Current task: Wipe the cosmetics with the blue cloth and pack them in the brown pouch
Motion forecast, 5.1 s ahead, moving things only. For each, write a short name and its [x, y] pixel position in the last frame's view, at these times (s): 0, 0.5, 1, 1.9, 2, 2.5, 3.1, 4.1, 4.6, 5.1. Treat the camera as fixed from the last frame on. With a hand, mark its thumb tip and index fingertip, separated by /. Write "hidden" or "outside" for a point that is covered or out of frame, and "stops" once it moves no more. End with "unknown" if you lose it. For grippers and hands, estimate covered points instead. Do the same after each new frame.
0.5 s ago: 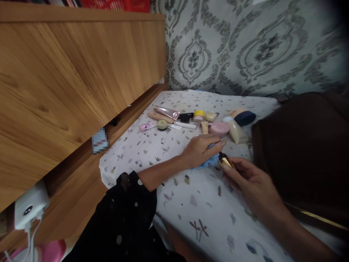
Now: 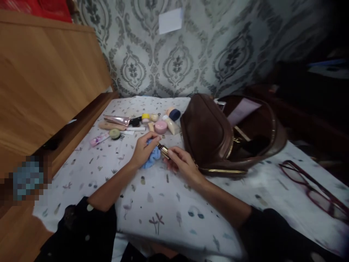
blue cloth: [152, 156] [152, 157] [152, 157] [154, 159] [156, 160] [157, 164] [161, 168] hidden hidden hidden
small gold-capped bottle: [164, 151] [165, 150] [165, 149] [165, 148] [164, 145] [168, 144] [185, 154] [259, 138] hidden hidden
left hand: [160, 137]/[160, 141] [160, 136]/[160, 141] [159, 136]/[159, 141] [164, 138]/[162, 140] [168, 143]/[166, 141] [169, 146]/[170, 145] [174, 143]/[169, 157] [233, 177]/[240, 167] [226, 177]/[241, 168] [227, 179]/[239, 168]
right hand: [165, 150]/[165, 155] [168, 149]/[166, 154] [166, 150]/[165, 156] [168, 150]/[167, 160] [169, 149]/[168, 160] [168, 151]/[167, 147] [181, 158]/[181, 155] [255, 143]/[248, 140] [252, 156]/[248, 156] [254, 158]/[248, 155]

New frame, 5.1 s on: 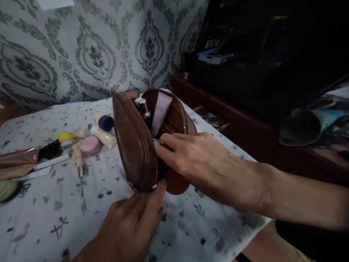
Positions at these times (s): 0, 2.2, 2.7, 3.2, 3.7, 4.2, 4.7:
left hand: [156, 207]/[165, 184] [160, 210]/[167, 176] [161, 210]/[167, 177] [158, 209]/[168, 179] [151, 206]/[165, 178] [142, 216]/[147, 190] [87, 179]/[94, 175]
right hand: [176, 163]/[169, 163] [155, 150]/[149, 149] [158, 158]/[152, 153] [190, 168]/[180, 170] [174, 175]/[177, 180] [181, 198]/[160, 164] [114, 226]/[92, 214]

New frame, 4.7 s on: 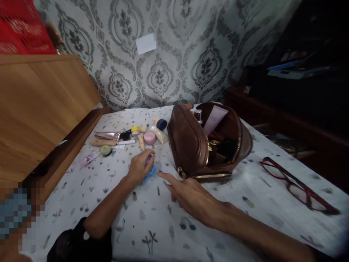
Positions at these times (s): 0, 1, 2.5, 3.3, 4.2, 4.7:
blue cloth: [149, 172] [141, 154] [152, 177] [147, 179] [147, 178] [141, 184]
small cream jar with pale yellow lid: [143, 129] [143, 129] [149, 172] stops
left hand: [153, 156]/[155, 156] [139, 140]/[142, 138] [152, 159]/[153, 166] [154, 163]/[151, 172] [155, 167]/[154, 168] [149, 159]/[141, 170]
right hand: [170, 189]/[156, 177] [145, 176]/[141, 173] [150, 162]/[149, 158] [145, 181]/[149, 163] [149, 177]/[152, 159] [147, 182]/[146, 172]

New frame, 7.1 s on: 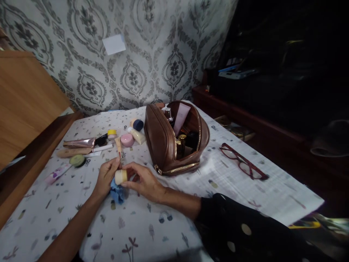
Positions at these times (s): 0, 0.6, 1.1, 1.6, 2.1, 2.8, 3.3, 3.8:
blue cloth: [117, 191] [122, 190] [123, 189] [117, 189] [146, 188] [127, 165] [125, 169] [131, 171]
small cream jar with pale yellow lid: [121, 176] [129, 171] [130, 169] [123, 175] [147, 168] [136, 167] [134, 171] [139, 173]
left hand: [121, 158]/[119, 171] [126, 162]/[130, 167] [127, 161]/[128, 168] [122, 158]/[120, 170] [140, 144]/[149, 148] [130, 161]/[133, 152] [129, 158]/[132, 157] [141, 174]/[142, 164]
right hand: [119, 186]/[121, 172] [125, 177]/[125, 166] [129, 175]/[126, 165] [122, 183]/[120, 170] [148, 179]/[147, 158] [129, 171]/[132, 164] [125, 181]/[130, 170] [129, 185]/[133, 164]

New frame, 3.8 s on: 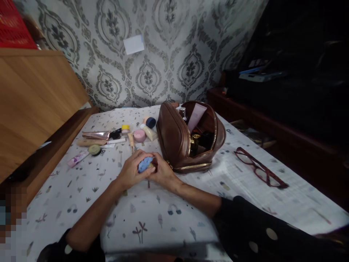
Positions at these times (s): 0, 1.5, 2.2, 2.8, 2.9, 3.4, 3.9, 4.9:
blue cloth: [145, 164] [133, 163] [134, 162] [134, 162] [134, 162] [134, 161] [133, 161] [141, 165]
small cream jar with pale yellow lid: [151, 167] [144, 163] [146, 162] [146, 161] [147, 161] [146, 160] [146, 159] [164, 182]
left hand: [154, 167]/[155, 158] [144, 154]/[142, 161] [145, 162]/[147, 153] [145, 160]/[146, 154] [145, 159]/[146, 154] [145, 162]/[146, 154] [145, 160]/[145, 155] [150, 155]/[157, 151]
right hand: [142, 176]/[146, 158] [143, 170]/[146, 161] [143, 168]/[147, 160] [144, 162]/[145, 158] [146, 160]/[146, 156] [146, 159]/[147, 155] [144, 161]/[146, 157] [169, 187]/[154, 170]

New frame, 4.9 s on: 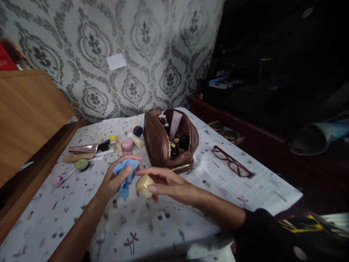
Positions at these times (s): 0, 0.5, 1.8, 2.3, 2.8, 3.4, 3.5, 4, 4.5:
blue cloth: [125, 173] [158, 163] [160, 168] [159, 169] [162, 169] [156, 166] [150, 165] [114, 155] hidden
small cream jar with pale yellow lid: [145, 186] [182, 127] hidden hidden hidden hidden hidden hidden hidden
left hand: [133, 163]/[141, 159] [152, 170]/[170, 157] [151, 176]/[169, 160] [153, 174]/[171, 160] [163, 176]/[175, 162] [155, 169]/[166, 156] [148, 167]/[158, 155] [114, 157]/[114, 150] [109, 158]/[111, 151]
right hand: [147, 189]/[137, 176] [183, 127]/[181, 120] [165, 157]/[167, 160] [173, 153]/[175, 153] unknown

